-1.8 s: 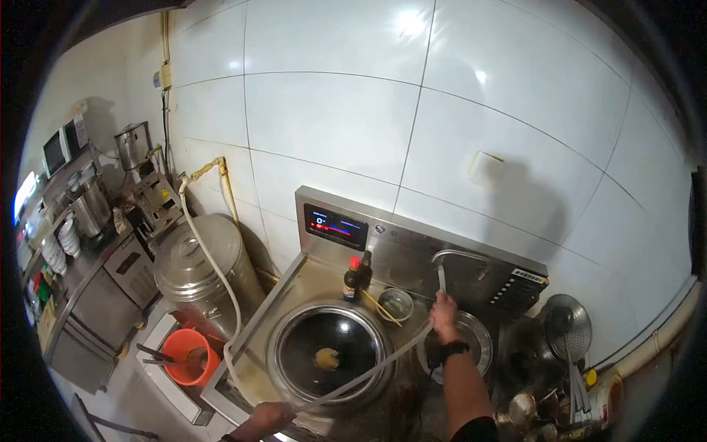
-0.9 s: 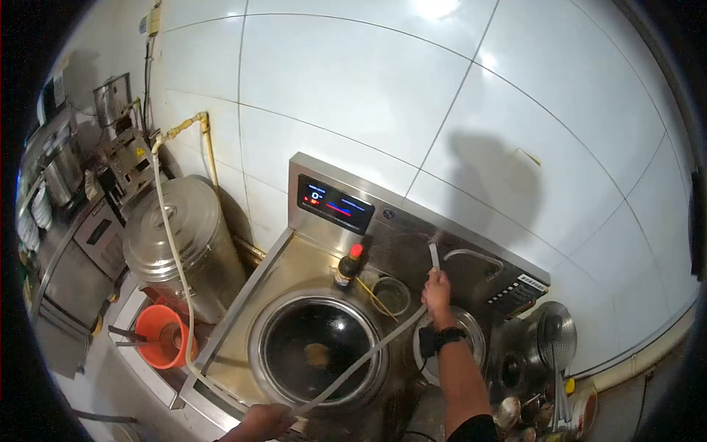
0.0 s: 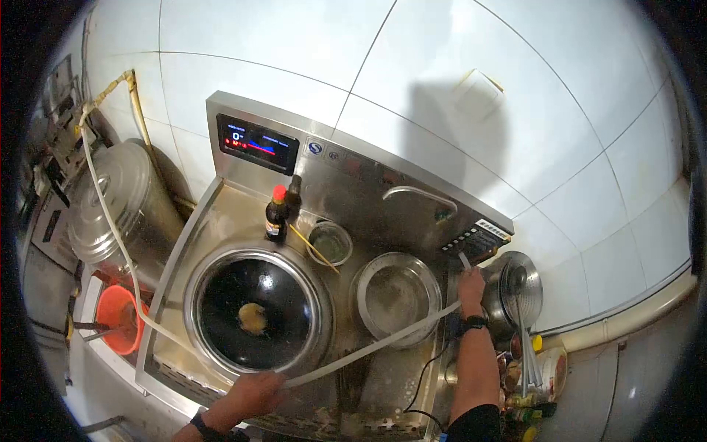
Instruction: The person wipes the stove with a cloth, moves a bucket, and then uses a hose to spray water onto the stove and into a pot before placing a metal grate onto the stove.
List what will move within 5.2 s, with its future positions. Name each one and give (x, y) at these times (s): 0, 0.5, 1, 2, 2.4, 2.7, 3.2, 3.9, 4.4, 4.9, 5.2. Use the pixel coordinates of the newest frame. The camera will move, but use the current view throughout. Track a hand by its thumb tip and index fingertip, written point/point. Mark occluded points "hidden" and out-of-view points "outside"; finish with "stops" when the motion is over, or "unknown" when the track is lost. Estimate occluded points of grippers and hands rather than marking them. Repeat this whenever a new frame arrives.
white water hose: (190, 351) (196, 344) (186, 352) (163, 359) (159, 379) (151, 380) (142, 350) (142, 360) (144, 366) (156, 366) (162, 383)
wide-rimmed steel pot: (398, 298) (398, 298) (398, 298) (398, 298) (401, 300) (404, 298) (423, 363) outside outside (410, 439) outside
left hand: (286, 397)/(279, 385) (286, 395)/(282, 387) (279, 413)/(276, 402) (321, 326)/(317, 318) (318, 347)/(314, 337) (313, 363)/(310, 349) (303, 399)/(301, 390) (294, 419)/(295, 409) (317, 423)/(315, 414) (372, 395)/(372, 384) (391, 408)/(394, 390)
right hand: (465, 269)/(469, 271) (457, 273)/(460, 275) (374, 259)/(378, 256) (421, 319)/(427, 321) (406, 344)/(407, 342) (402, 341)/(407, 336) (434, 398)/(437, 391) outside outside outside outside

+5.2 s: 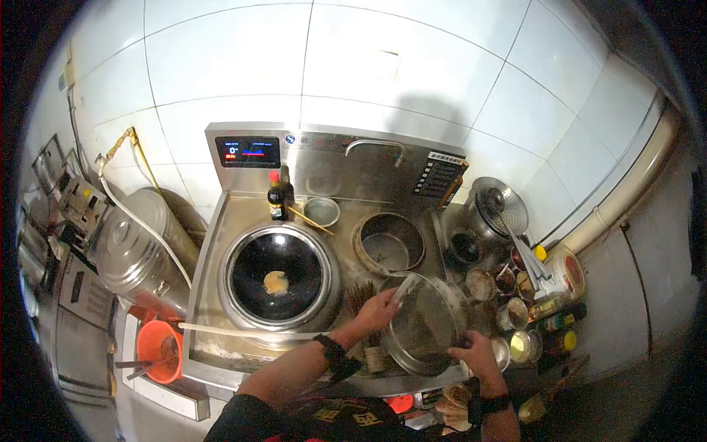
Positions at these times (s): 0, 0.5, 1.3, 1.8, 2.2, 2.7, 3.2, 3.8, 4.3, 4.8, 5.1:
white water hose: (203, 328) (211, 330) (204, 323) (202, 329) (200, 332) (198, 328) (193, 330) (188, 332) (185, 327) (192, 307) (194, 333)
wide-rimmed steel pot: (425, 325) (420, 305) (416, 305) (412, 297) (410, 303) (408, 288) (423, 242) (390, 244) stops
left hand: (398, 304)/(398, 291) (410, 346)/(421, 333) (403, 308)/(409, 297) (392, 348)/(400, 331) (375, 312)/(374, 300) (399, 339)/(408, 326) (353, 357)/(352, 352) (348, 342)/(342, 340) (359, 311)/(355, 313) (301, 330)/(298, 324) (270, 345)/(267, 344)
right hand: (451, 351)/(460, 338) (447, 333)/(454, 325) (435, 352)/(447, 332) (435, 354)/(448, 332) (433, 364)/(442, 341) (429, 350)/(441, 331) (434, 283)/(445, 271) (383, 273)/(380, 274) (361, 274)/(352, 283) (352, 245)/(351, 252) (354, 205)/(355, 209)

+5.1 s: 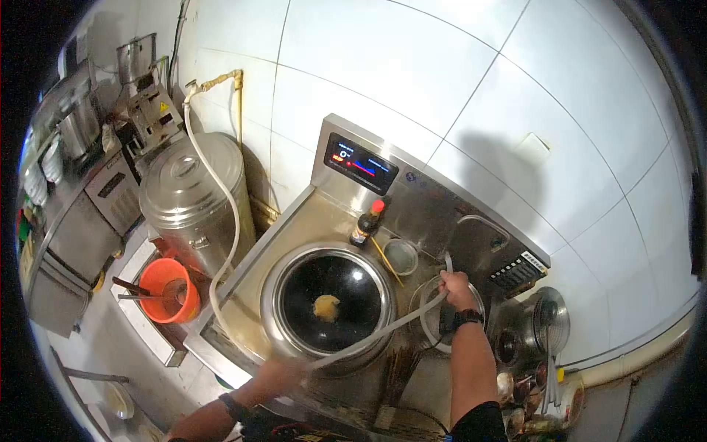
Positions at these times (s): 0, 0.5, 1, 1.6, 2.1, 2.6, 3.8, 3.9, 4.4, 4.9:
left hand: (303, 376)/(299, 372) (357, 384)/(350, 378) (349, 384)/(340, 379) (347, 382)/(339, 376) (309, 374)/(308, 366) (296, 353)/(293, 345) stops
right hand: (442, 274)/(441, 278) (442, 296)/(441, 291) (437, 282)/(439, 277) (432, 271)/(432, 272) (460, 271)/(461, 275) (457, 271)/(454, 270) (418, 243)/(417, 243) (415, 237)/(414, 238) (402, 216)/(402, 217) (398, 206)/(398, 206)

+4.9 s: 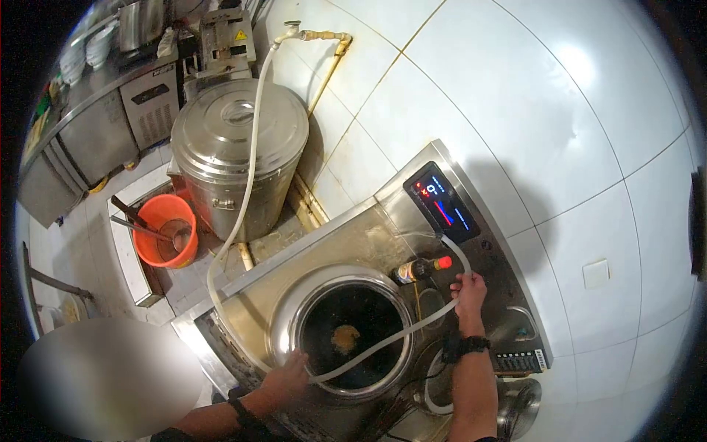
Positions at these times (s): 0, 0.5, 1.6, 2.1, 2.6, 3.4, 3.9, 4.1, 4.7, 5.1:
white water hose: (228, 325) (226, 324) (227, 327) (231, 336) (232, 335) (237, 337) (239, 341) (246, 347) (281, 354) (280, 367)
left hand: (301, 382)/(299, 373) (301, 383)/(301, 374) (297, 385)/(300, 374) (295, 382)/(300, 373) (298, 382)/(301, 373) (300, 383)/(301, 374) (305, 373)/(303, 362) (299, 368)/(301, 353) (286, 365)/(287, 352) (280, 374)/(286, 366)
right hand: (467, 273)/(465, 271) (447, 252)/(443, 254) (392, 253)/(393, 244) (342, 290)/(338, 277) (318, 323)/(310, 311) (423, 301)/(423, 294) (446, 378)/(446, 370) (434, 403)/(433, 395) (382, 429)/(380, 419) (404, 428)/(402, 421)

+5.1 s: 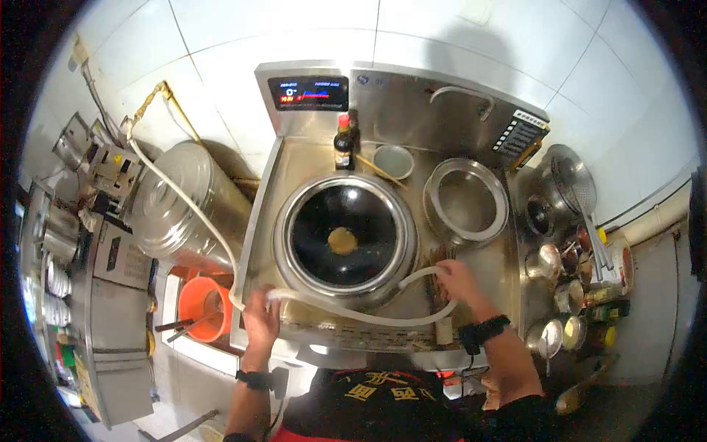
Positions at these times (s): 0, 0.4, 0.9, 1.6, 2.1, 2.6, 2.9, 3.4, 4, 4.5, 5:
white water hose: (272, 294) (260, 306) (292, 274) (327, 270) (337, 280) (355, 263) (347, 232) (305, 268) (272, 299) stops
bamboo wok brush: (443, 301) (443, 301) (443, 301) (443, 301) (439, 288) (422, 232) (421, 217) stops
long perforated metal grate: (365, 335) (365, 335) (365, 335) (365, 335) (365, 335) (365, 335) (365, 335) (365, 335) (365, 335) (365, 335) (384, 339)
left hand: (277, 299)/(272, 288) (337, 312)/(332, 305) (378, 283)/(372, 283) (415, 297)/(415, 282) (443, 331)/(456, 323) (441, 270)/(449, 258) (427, 282)/(438, 270) (382, 338)/(395, 328) (291, 328)/(291, 312) (281, 312)/(279, 300) (271, 325)/(256, 314)
right hand: (440, 272)/(435, 268) (462, 183)/(463, 177) (494, 153)/(496, 149) (528, 211)/(529, 211) (531, 254)/(529, 255) (519, 264)/(516, 264) (507, 280)/(503, 281) (496, 301)/(493, 298) (496, 321)/(497, 316) (477, 302)/(479, 296) (491, 335)/(504, 330)

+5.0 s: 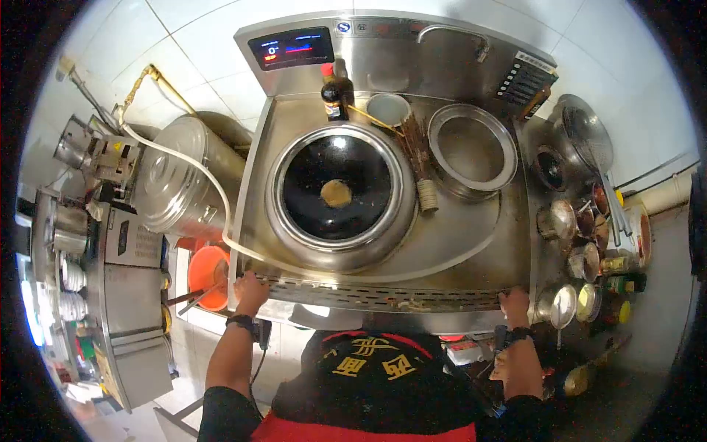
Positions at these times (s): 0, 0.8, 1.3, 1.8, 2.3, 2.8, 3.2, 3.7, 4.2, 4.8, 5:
long perforated metal grate: (381, 298) (386, 295) (383, 296) (383, 294) (383, 294) (388, 293) (400, 299) (378, 295) (371, 297) (381, 298) (383, 301)
left hand: (266, 286)/(252, 276) (261, 278)/(253, 277) (262, 287)/(254, 278) (262, 280)/(253, 272) (316, 303)/(315, 295) (324, 303)/(326, 289) (383, 307)/(387, 291) (405, 306)/(405, 295) (261, 285)/(258, 284) (285, 286)/(282, 279) (274, 282)/(264, 278)
right hand: (500, 298)/(513, 293) (512, 283)/(519, 287) (502, 299)/(509, 293) (512, 298)/(516, 302) (401, 311)/(406, 318) (506, 300)/(510, 285) (434, 300)/(429, 291) (493, 302)/(494, 290) (397, 304)/(400, 299) (504, 288)/(512, 289) (503, 293)/(514, 295)

